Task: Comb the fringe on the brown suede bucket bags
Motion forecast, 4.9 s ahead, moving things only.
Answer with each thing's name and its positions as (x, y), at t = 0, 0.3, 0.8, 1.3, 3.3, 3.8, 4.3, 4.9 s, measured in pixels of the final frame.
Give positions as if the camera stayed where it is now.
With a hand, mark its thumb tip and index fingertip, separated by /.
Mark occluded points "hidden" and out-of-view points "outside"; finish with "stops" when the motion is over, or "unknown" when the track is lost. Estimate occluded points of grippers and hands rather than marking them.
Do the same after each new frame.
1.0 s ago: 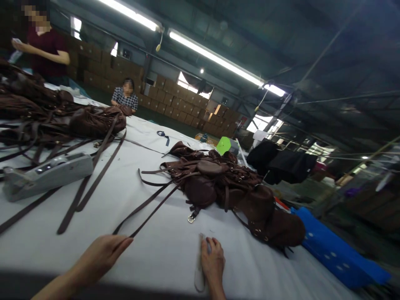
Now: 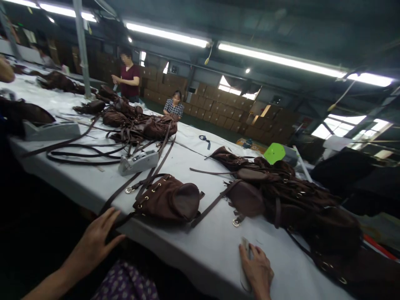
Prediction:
brown suede fringed bucket bag: (168, 200) (175, 198) (174, 216) (165, 239) hidden (152, 282) outside outside
small pale comb: (245, 260) (248, 262) (254, 259) (245, 268) (208, 239) (197, 240) (184, 241) (173, 247)
left hand: (122, 231)/(121, 210) (155, 204)/(162, 202) (163, 208)/(167, 211) (152, 240)/(154, 233) unknown
right hand: (242, 245)/(250, 244) (245, 249)/(251, 247) (253, 249)/(260, 248) (245, 258)/(251, 257) (211, 242)/(211, 229) (196, 227)/(193, 217) (195, 235)/(189, 226) (182, 266)/(179, 238)

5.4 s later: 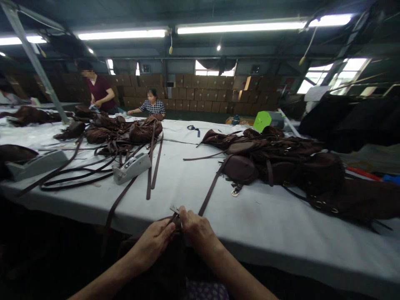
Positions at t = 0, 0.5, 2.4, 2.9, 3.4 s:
brown suede fringed bucket bag: (159, 268) (155, 263) (158, 266) (146, 260) (143, 279)
small pale comb: (177, 212) (176, 207) (188, 211) (216, 231) (172, 240)
left hand: (179, 222)/(173, 235) (173, 221)/(168, 234) (154, 265)/(151, 271) (141, 245)/(137, 239) (133, 271)/(140, 260)
right hand: (186, 219)/(181, 209) (186, 213)/(181, 203) (183, 200)/(181, 206) (217, 233)/(213, 228) (171, 258)/(171, 238)

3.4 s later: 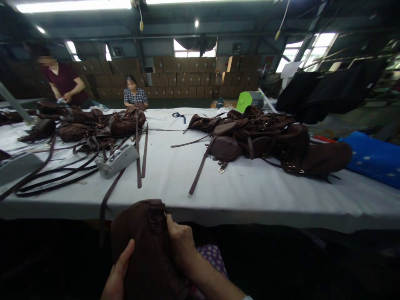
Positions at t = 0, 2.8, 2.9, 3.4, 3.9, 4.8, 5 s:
brown suede fringed bucket bag: (144, 250) hidden hidden hidden (130, 243) (138, 240) (138, 242)
small pale comb: (167, 216) (166, 207) (170, 208) (206, 224) (200, 214) (192, 200) (192, 200)
right hand: (168, 230)/(166, 215) (167, 220)/(166, 200) (173, 220)/(172, 203) (205, 228)/(206, 211) (167, 254)/(166, 229) (195, 218)/(189, 198) (197, 217)/(193, 196)

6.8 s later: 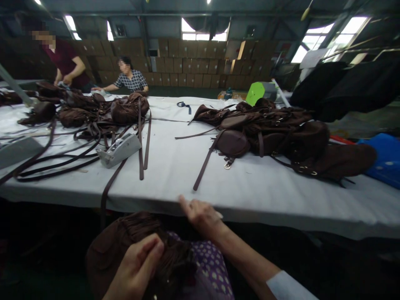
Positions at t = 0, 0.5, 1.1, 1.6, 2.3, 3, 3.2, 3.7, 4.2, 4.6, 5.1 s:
brown suede fringed bucket bag: (130, 248) (136, 262) (138, 268) (133, 272) (117, 275) (132, 277) (133, 277) (134, 276) (137, 276) (143, 267) (136, 266)
small pale comb: (203, 209) (188, 250) (171, 284) (195, 258) (168, 253) (184, 237) (182, 239) (156, 250) (165, 236) (175, 209) (152, 225)
left hand: (164, 248)/(155, 266) (163, 222)/(162, 235) (119, 268)/(122, 270) (127, 282)/(124, 266) (118, 299)/(117, 282) (133, 291)/(130, 276) (137, 287)/(136, 272) (136, 277)/(133, 267) (138, 278)/(134, 268) (141, 276)/(137, 268) (124, 271)/(108, 291)
right hand: (200, 206)/(191, 195) (180, 263)/(178, 253) (168, 287)/(165, 287) (196, 261)/(190, 255) (185, 281)/(173, 253) (195, 255)/(184, 237) (193, 248)/(187, 233) (167, 258)/(163, 259) (173, 244)/(169, 242) (175, 209)/(175, 205) (162, 234)/(158, 229)

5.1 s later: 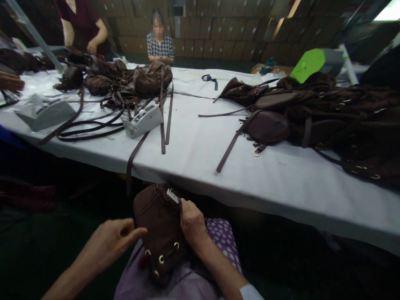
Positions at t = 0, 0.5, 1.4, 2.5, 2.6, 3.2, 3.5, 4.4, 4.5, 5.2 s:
brown suede fringed bucket bag: (159, 228) (165, 228) (168, 230) (168, 225) (168, 226) (168, 226) (166, 225) (169, 226) (169, 227) (170, 223)
small pale comb: (174, 197) (188, 198) (221, 209) (212, 215) (209, 216) (196, 225) (194, 224) (191, 222) (189, 217) hidden
left hand: (151, 231)/(137, 243) (185, 215)/(184, 221) (182, 212)/(181, 222) (200, 226)/(197, 229) (197, 223)/(194, 228) (188, 204)/(190, 206) (192, 213)/(190, 204) (185, 195)/(194, 193) (186, 192)/(193, 189) (183, 194)/(186, 190)
right hand: (183, 207)/(179, 202) (204, 206)/(201, 201) (224, 218)/(222, 215) (219, 223)/(215, 217) (224, 220)/(221, 217) (207, 235)/(202, 228) (217, 221)/(213, 217) (197, 231)/(192, 225) (199, 227)/(195, 224) (199, 212)/(196, 207)

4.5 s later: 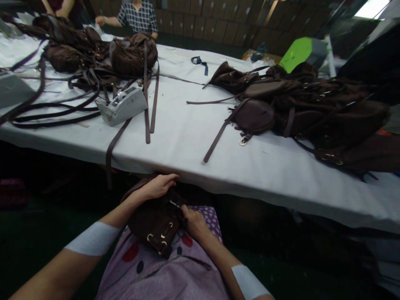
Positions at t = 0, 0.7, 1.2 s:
left hand: (173, 181)/(180, 178) (170, 184)/(173, 179) (182, 204)/(180, 209)
right hand: (187, 214)/(182, 210) (187, 199)/(184, 195) (192, 199)/(193, 198)

